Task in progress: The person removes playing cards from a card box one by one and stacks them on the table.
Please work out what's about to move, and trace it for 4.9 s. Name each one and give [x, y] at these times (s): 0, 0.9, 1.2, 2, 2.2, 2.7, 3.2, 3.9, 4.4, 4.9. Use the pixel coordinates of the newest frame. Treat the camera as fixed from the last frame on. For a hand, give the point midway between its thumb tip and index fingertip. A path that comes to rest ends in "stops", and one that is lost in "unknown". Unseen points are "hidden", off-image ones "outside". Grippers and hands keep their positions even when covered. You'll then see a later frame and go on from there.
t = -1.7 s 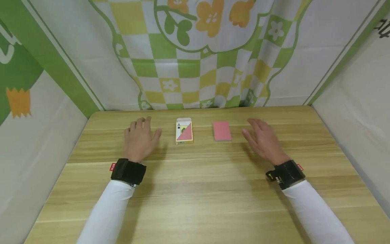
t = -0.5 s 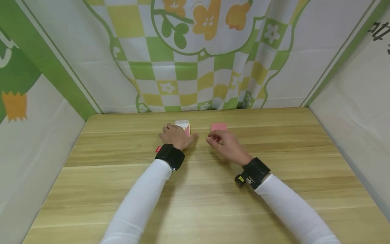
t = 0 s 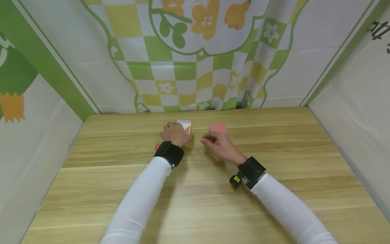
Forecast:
playing card box: [185, 129] [188, 139] [190, 144] [190, 149] [189, 149] [189, 149] [189, 150] [189, 151] [187, 150] [185, 151]
left hand: [180, 132] [179, 144] [181, 147] [181, 151] [182, 150] [183, 151] [183, 151] [182, 152] [181, 152] [178, 152]
right hand: [197, 140] [196, 138] [194, 139] [192, 144] [192, 146] [191, 148] [192, 149] [194, 150] [199, 149] [203, 149]

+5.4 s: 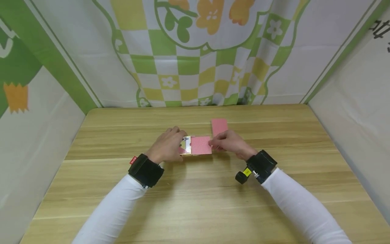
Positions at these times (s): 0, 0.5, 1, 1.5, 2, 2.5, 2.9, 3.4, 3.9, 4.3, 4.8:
pink-backed playing card: [201, 145] [201, 145] [201, 146] [206, 144] [215, 136] [217, 127] [218, 127] [216, 126] stops
right hand: [205, 143] [196, 147] [196, 149] [205, 147] [213, 140] [213, 129] [213, 126] [212, 129] stops

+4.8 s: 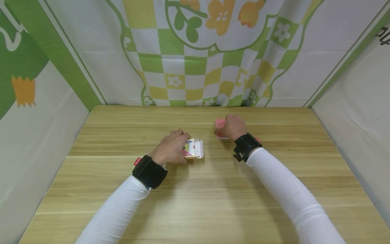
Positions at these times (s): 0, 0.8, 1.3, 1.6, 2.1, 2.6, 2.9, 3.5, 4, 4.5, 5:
right hand: [215, 130] [215, 130] [216, 130] [215, 130] [217, 130] [208, 130] [200, 140] [196, 148] [194, 147] [198, 146] [208, 145]

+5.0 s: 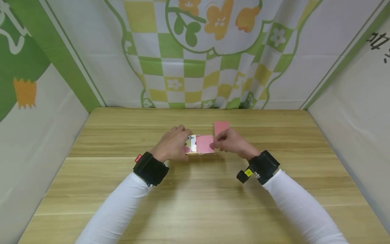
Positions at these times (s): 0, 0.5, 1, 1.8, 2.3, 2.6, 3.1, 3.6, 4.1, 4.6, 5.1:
pink-backed playing card: [205, 144] [205, 145] [206, 147] [207, 147] [219, 140] [220, 134] [220, 128] stops
right hand: [207, 146] [205, 142] [198, 150] [205, 150] [217, 144] [218, 138] [216, 129] stops

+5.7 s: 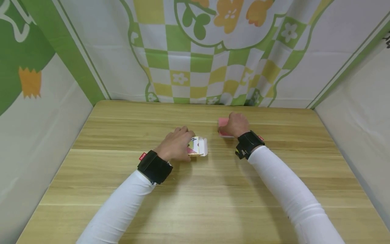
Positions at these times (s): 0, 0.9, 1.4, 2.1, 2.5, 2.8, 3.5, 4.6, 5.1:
pink-backed playing card: hidden hidden hidden [207, 142] [209, 143] [211, 143] [211, 145] [226, 131] [227, 125]
right hand: [219, 127] [219, 127] [200, 140] [201, 145] [208, 143] [212, 143] [202, 147] [223, 135] [222, 129]

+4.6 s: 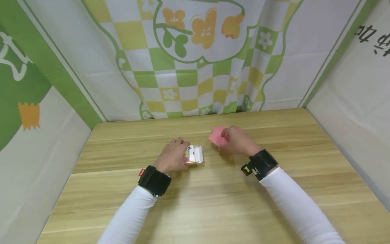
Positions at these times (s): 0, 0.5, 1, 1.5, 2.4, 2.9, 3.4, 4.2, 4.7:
playing card box: [190, 155] [191, 152] stops
pink-backed playing card: [218, 138] [219, 132] [219, 133] [218, 131] [217, 132] [217, 133] [217, 133] [219, 131] [220, 131]
right hand: [215, 142] [215, 136] [215, 136] [213, 138] [213, 137] [213, 138] [212, 138] [198, 137] [193, 149]

